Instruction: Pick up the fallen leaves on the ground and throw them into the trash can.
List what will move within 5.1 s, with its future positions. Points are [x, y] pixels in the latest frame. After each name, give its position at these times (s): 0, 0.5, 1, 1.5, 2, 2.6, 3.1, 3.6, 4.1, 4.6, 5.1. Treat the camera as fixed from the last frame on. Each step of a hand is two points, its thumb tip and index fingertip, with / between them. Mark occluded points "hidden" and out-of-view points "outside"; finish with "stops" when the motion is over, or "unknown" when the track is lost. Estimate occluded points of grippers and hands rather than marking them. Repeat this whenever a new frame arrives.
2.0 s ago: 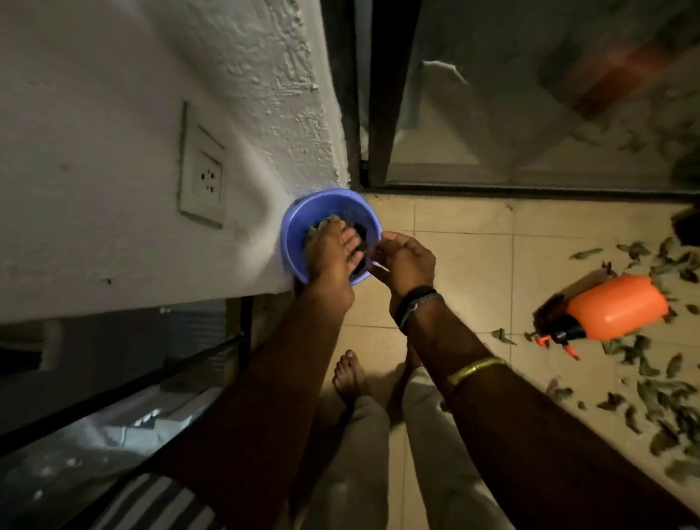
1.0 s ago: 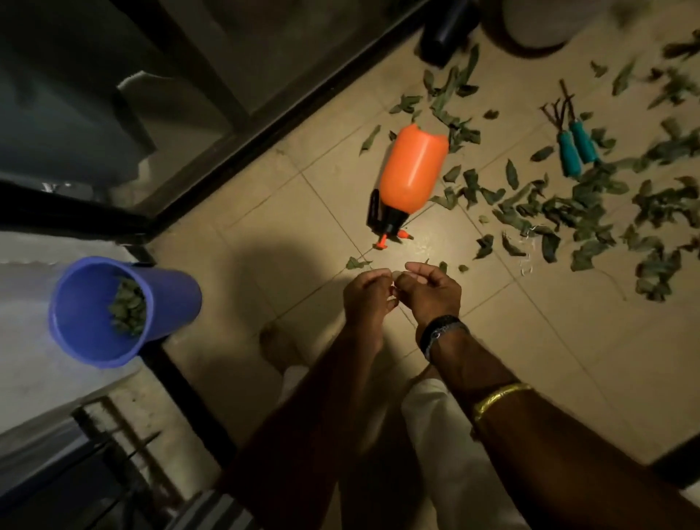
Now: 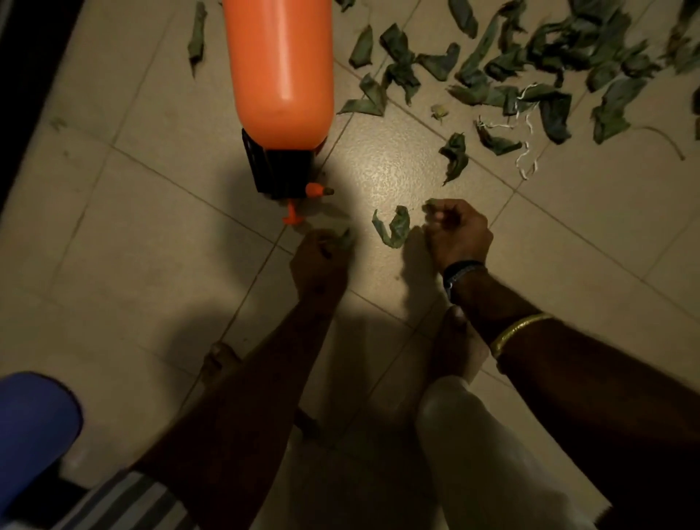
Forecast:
bunch of green leaves: [342, 239] [399, 232] [466, 160] [524, 102] [551, 106] [534, 133] [519, 130] [525, 130] [525, 89] [502, 110] [554, 41]
left hand: [347, 240]/[339, 237] [404, 239]/[412, 238] [575, 97]/[605, 106] outside outside [632, 54]/[650, 48] [607, 30]/[622, 38] [615, 25]/[633, 29] [592, 1]/[614, 4] [546, 45]/[567, 46] outside
right hand: [434, 227]/[431, 207] [416, 237]/[407, 225] [624, 122]/[604, 97] outside outside [643, 68]/[648, 60] [654, 46]/[647, 36] [671, 52]/[661, 46] [662, 4]/outside [599, 50]/[591, 46] outside

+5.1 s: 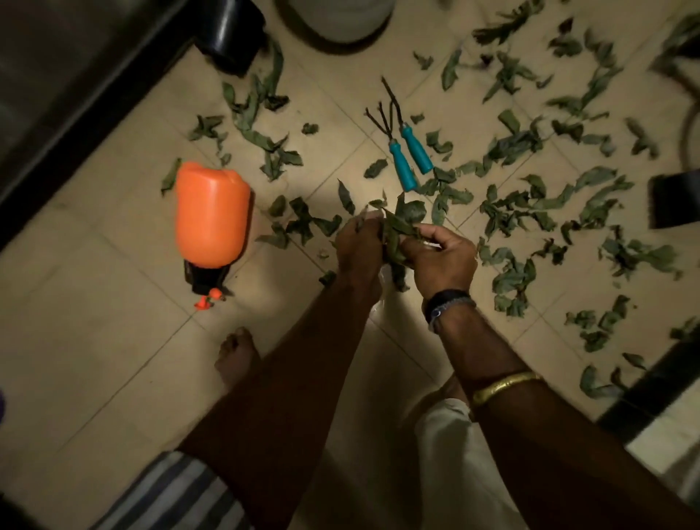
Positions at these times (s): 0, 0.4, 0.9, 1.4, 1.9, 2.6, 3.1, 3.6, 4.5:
bunch of green leaves: [396, 229] [309, 204] [58, 338] outside outside outside outside outside hidden
left hand: [372, 217]/[385, 215] [225, 224]/[255, 219] outside outside outside outside unknown
right hand: [400, 239]/[405, 226] [239, 262]/[238, 239] outside outside outside outside unknown

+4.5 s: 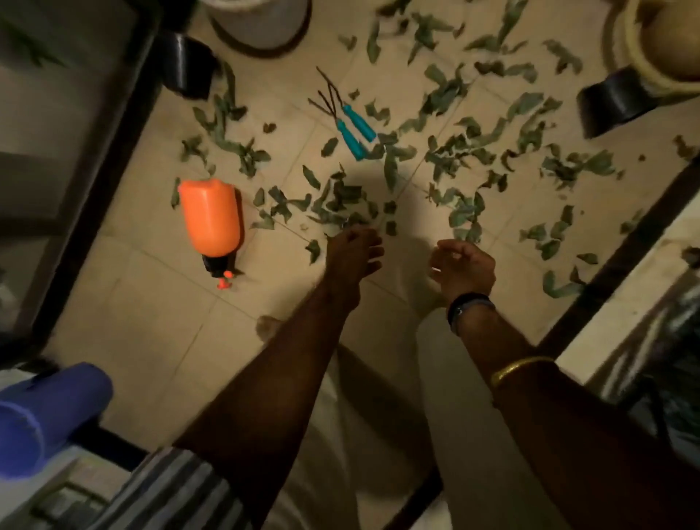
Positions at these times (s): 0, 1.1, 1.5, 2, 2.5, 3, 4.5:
bunch of leaves with white string: [366, 222] [378, 231] [371, 231] [360, 225] [356, 226] [355, 228] [322, 247]
left hand: [374, 231]/[378, 231] [370, 229]/[381, 230] [360, 224]/[373, 227] [343, 221]/[355, 225] [353, 226]/[361, 224] [336, 225]/[345, 223] [318, 232]/[332, 231]
right hand: [435, 254]/[434, 245] [395, 231]/[391, 226] [382, 228]/[382, 224] [378, 219]/[376, 210] [363, 226]/[365, 220] [375, 213]/[372, 208] [324, 241]/[326, 236]

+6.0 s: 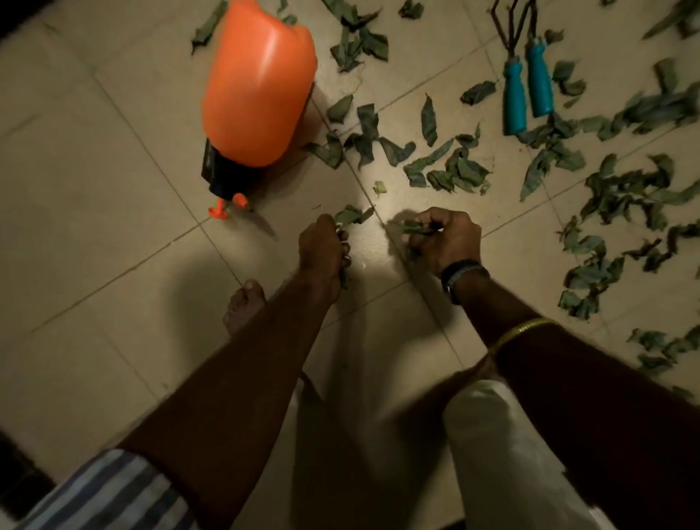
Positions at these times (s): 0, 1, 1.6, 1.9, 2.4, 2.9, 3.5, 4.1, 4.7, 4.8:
bunch of leaves with white string: [348, 232] outside outside outside outside outside outside hidden hidden hidden
bunch of curled green leaves: hidden hidden hidden hidden hidden hidden [574, 134] [574, 134] [572, 118] [554, 127]
left hand: [329, 226]/[341, 228] outside outside outside unknown

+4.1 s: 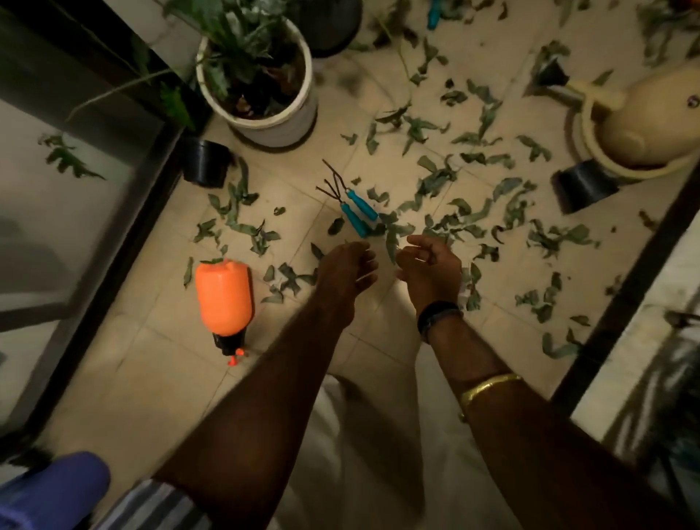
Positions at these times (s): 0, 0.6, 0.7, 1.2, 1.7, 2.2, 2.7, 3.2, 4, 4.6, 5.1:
bunch of curled green leaves: [394, 229] [383, 225] [382, 227] [380, 231] [362, 220] [372, 236] [373, 249] [359, 259] [347, 268] [350, 268] [340, 271]
left hand: [367, 245]/[371, 247] [362, 235]/[365, 233] [359, 237]/[363, 236] [373, 211]/[383, 215] [353, 210]/[360, 209] [362, 227]/[370, 225] [366, 234]/[375, 235] [344, 247]/[353, 246] [339, 262]/[345, 259] [333, 269]/[341, 268] [337, 276]/[343, 272]
right hand: [401, 253]/[407, 239] [374, 227]/[380, 213] [376, 228]/[385, 211] [377, 217]/[382, 214] [370, 187]/[362, 173] [397, 222]/[394, 218] [368, 242]/[368, 240] [393, 228]/[394, 224] [351, 261]/[347, 259] [386, 245]/[383, 245] [342, 279]/[339, 276]

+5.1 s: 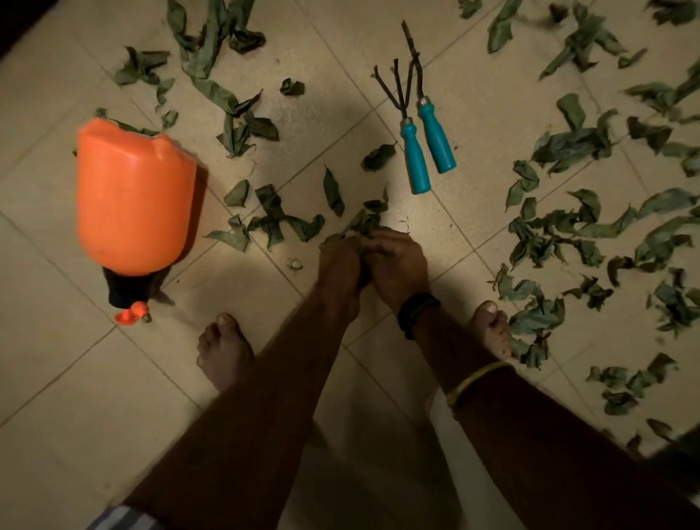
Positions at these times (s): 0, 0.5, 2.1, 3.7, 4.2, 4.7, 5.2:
bunch of curled green leaves: [361, 235] [343, 250] [303, 234] [309, 213] [242, 198] hidden hidden
left hand: [356, 243]/[368, 240] [309, 243]/[323, 242] [282, 235]/[295, 235] [299, 217]/[309, 219] [235, 212]/[265, 208] unknown
right hand: [362, 251]/[357, 244] [379, 229]/[377, 216] [378, 250]/[371, 234] [312, 219]/[314, 214] [278, 222]/[233, 189] unknown

